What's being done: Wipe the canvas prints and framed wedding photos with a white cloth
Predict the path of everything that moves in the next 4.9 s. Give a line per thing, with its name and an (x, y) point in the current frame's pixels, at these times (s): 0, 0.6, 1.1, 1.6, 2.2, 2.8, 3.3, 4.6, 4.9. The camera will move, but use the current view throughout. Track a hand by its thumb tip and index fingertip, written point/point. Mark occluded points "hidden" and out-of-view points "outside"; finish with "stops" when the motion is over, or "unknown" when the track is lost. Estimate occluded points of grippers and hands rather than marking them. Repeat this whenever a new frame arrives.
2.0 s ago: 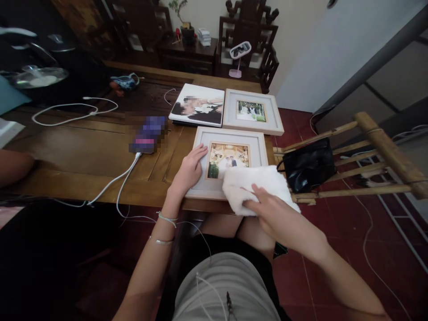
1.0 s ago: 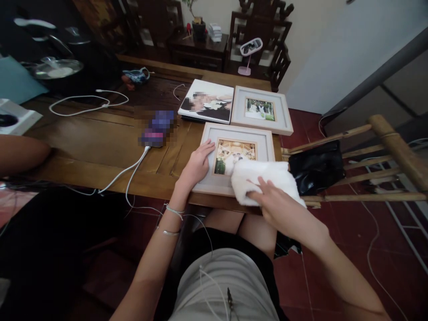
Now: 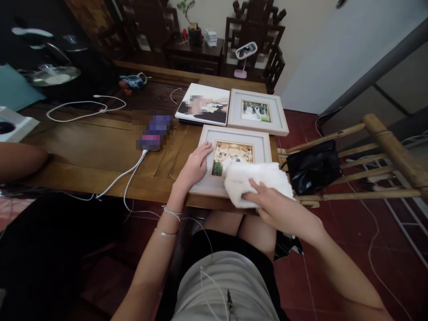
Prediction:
white cloth: (257, 183) (259, 132) (257, 185) (258, 133) (244, 166) (248, 174) (232, 143) (224, 126) (243, 130)
left hand: (206, 156)/(216, 149) (209, 157)/(214, 144) (207, 156)/(214, 147) (209, 157)/(215, 149) (209, 157)/(215, 149) (209, 156)/(215, 149) (208, 150)/(211, 139) (209, 157)/(218, 153) (205, 159)/(219, 154)
right hand: (262, 202)/(239, 196) (254, 150)/(243, 140) (261, 203)/(237, 200) (254, 150)/(241, 143) (248, 182)/(229, 178) (247, 191)/(226, 188) (224, 160)/(213, 155) (224, 142)/(213, 143) (241, 145)/(230, 144)

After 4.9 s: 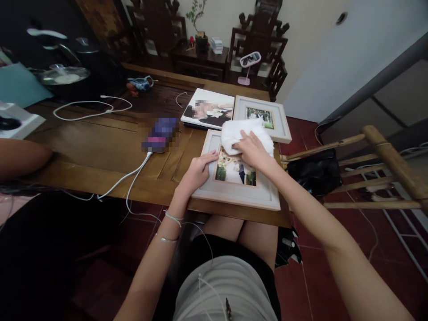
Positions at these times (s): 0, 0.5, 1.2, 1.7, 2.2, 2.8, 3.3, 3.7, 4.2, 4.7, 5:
white cloth: (247, 136) (283, 179) (277, 157) (276, 175) (264, 152) (266, 152) (265, 175) (262, 165) (261, 165) (261, 162) (260, 144)
right hand: (245, 151)/(233, 149) (284, 199)/(263, 194) (273, 176)/(259, 170) (277, 195)/(257, 186) (258, 168)/(247, 162) (261, 170)/(248, 161) (259, 191)/(245, 186) (253, 181)/(244, 171) (251, 181)/(240, 174) (252, 179)/(240, 169) (257, 161)/(241, 154)

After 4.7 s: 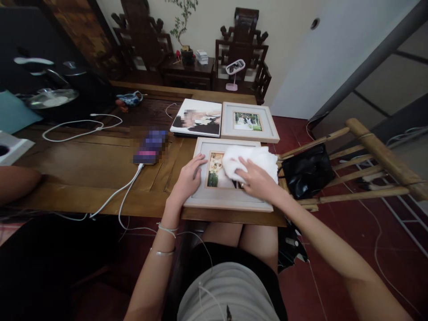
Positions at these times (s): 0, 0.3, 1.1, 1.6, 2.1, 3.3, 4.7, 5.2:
white cloth: (251, 164) (248, 146) (252, 149) (251, 193) (246, 140) (224, 185) (280, 186) (226, 135)
left hand: (200, 169)/(209, 162) (199, 168)/(209, 162) (206, 170)/(210, 160) (205, 169)/(209, 159) (206, 169)/(210, 160) (195, 162)/(205, 151) (202, 168)/(210, 159) (201, 168)/(212, 161)
right hand: (245, 182)/(232, 173) (248, 163)/(232, 158) (248, 166)/(234, 158) (256, 216)/(230, 210) (244, 157)/(229, 151) (213, 206)/(201, 202) (274, 204)/(261, 200) (220, 152)/(216, 152)

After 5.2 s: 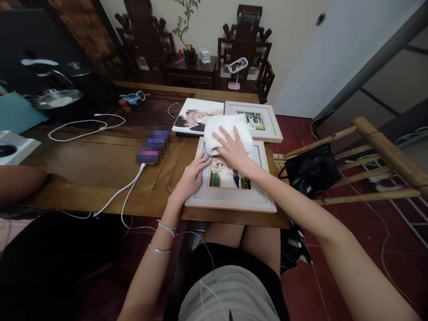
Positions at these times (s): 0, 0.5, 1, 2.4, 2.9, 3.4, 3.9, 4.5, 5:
white cloth: (228, 135) (274, 147) (281, 181) (252, 142) (254, 205) (252, 142) (247, 201) (241, 158) (239, 186)
right hand: (223, 152)/(218, 152) (268, 160)/(257, 160) (280, 199)/(260, 195) (248, 158)/(237, 151) (255, 224)/(234, 221) (247, 157)/(236, 152) (246, 220)/(226, 216) (238, 173)/(224, 169) (235, 203)/(218, 199)

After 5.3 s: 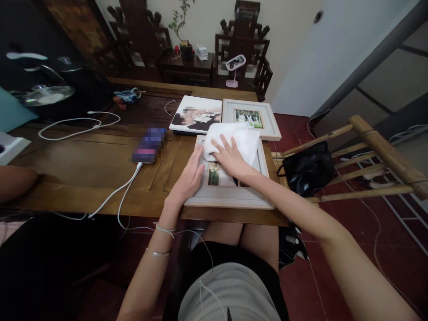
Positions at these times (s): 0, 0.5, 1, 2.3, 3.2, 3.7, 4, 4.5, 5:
white cloth: (231, 142) (235, 185) (220, 190) (255, 188) (242, 131) (244, 138) (271, 151) (263, 177) (252, 153)
left hand: (204, 165)/(205, 147) (201, 161)/(207, 152) (198, 158)/(206, 152) (206, 166)/(209, 158) (205, 167)/(213, 159) (200, 170)/(214, 162) stops
right hand: (220, 159)/(212, 156) (224, 211)/(215, 204) (201, 212)/(198, 205) (244, 207)/(233, 204) (236, 145)/(226, 144) (239, 150)/(232, 152) (269, 168)/(256, 166) (277, 194)/(253, 193) (249, 172)/(237, 166)

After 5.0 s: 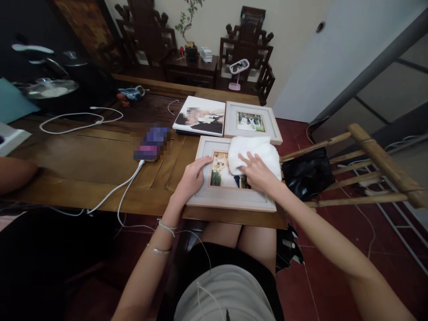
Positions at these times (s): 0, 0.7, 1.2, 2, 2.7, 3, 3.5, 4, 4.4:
white cloth: (254, 156) (252, 151) (252, 185) (242, 157) (245, 163) (242, 161) (234, 179) (229, 151) (241, 188)
left hand: (202, 167)/(215, 161) (208, 169)/(213, 158) (207, 168)/(213, 158) (209, 168)/(213, 160) (209, 168)/(213, 160) (208, 167)/(213, 158) (207, 164)/(211, 156) (209, 167)/(205, 145) (210, 166)/(212, 156)
right hand: (250, 174)/(238, 168) (248, 169)/(234, 160) (250, 201)/(231, 198) (238, 172)/(224, 167) (240, 178)/(226, 172) (237, 176)/(223, 171) (227, 196)/(212, 191) (214, 165)/(206, 160) (233, 208)/(220, 204)

